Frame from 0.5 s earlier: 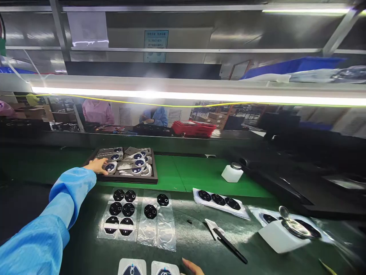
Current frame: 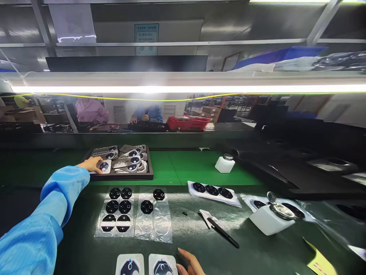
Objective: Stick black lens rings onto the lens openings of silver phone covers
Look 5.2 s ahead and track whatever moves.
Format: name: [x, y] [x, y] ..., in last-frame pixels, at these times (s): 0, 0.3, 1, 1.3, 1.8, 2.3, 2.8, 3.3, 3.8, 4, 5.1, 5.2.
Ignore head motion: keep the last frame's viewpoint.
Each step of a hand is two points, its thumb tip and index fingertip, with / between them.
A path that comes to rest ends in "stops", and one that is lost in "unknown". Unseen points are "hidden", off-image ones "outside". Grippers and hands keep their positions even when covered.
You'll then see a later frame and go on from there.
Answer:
silver phone cover: [98, 166] [97, 167] outside outside outside outside stops
left hand: [103, 166]/[102, 162] [102, 161]/[101, 158] [128, 272]/outside outside/[92, 266] outside/[85, 261] outside outside outside outside outside outside outside

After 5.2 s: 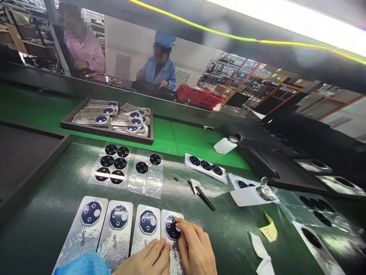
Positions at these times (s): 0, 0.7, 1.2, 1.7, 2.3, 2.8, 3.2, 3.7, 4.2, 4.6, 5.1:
silver phone cover: [146, 235] [146, 235] [146, 235] [146, 235] [146, 235] [146, 235] [146, 237] [151, 246] stops
left hand: [168, 271]/[169, 257] [170, 274]/[169, 256] [167, 269]/[169, 254] [168, 270]/[170, 254] [155, 258]/[161, 225] [140, 251]/[151, 206] [146, 239]/[154, 212] [148, 236]/[156, 206] [146, 234]/[156, 207] [144, 232]/[157, 208] [145, 233]/[156, 210]
right hand: [184, 234]/[176, 227] [185, 233]/[176, 225] [185, 233]/[175, 226] [185, 233]/[175, 224] [186, 233]/[176, 224] [188, 232]/[176, 223] [183, 239]/[176, 225] [171, 228]/[158, 218] [165, 231]/[157, 217] [160, 232]/[155, 214] [164, 223]/[154, 213]

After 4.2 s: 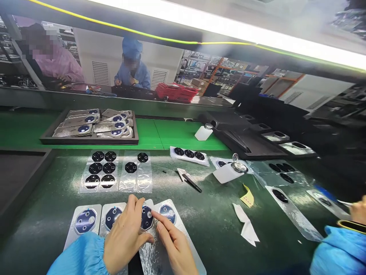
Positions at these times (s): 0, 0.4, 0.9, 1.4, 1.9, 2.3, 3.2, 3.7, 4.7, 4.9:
right hand: [158, 222]/[150, 212] [154, 225]/[149, 210] [155, 215]/[148, 209] [153, 223]/[147, 208] [153, 219]/[146, 208] [152, 212]/[149, 208] [152, 210]/[149, 210] [150, 211]/[149, 208] [150, 206]/[149, 208] [150, 209]/[149, 212]

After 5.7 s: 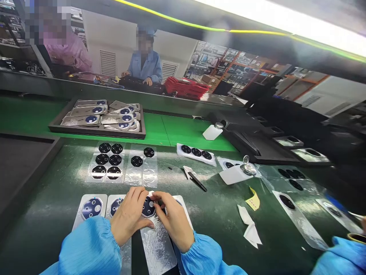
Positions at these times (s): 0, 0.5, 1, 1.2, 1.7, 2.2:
silver phone cover: [156, 235] [157, 235] [155, 235] [156, 235] [153, 216] [148, 218]
left hand: [152, 225]/[152, 198] [151, 225]/[153, 196] [149, 225]/[151, 197] [149, 221]/[153, 198] [149, 209]/[151, 190] [148, 200]/[146, 186]
right hand: [158, 204]/[151, 198] [155, 204]/[150, 196] [153, 202]/[149, 196] [154, 201]/[149, 196] [147, 202]/[150, 186] [155, 194]/[154, 190]

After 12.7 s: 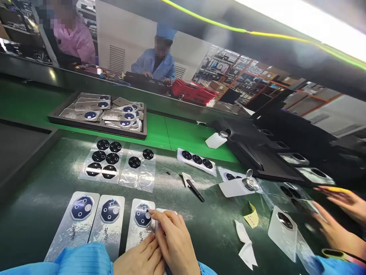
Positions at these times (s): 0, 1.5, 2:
left hand: [166, 265]/[168, 254] [71, 220]/[83, 214] [71, 220]/[83, 212]

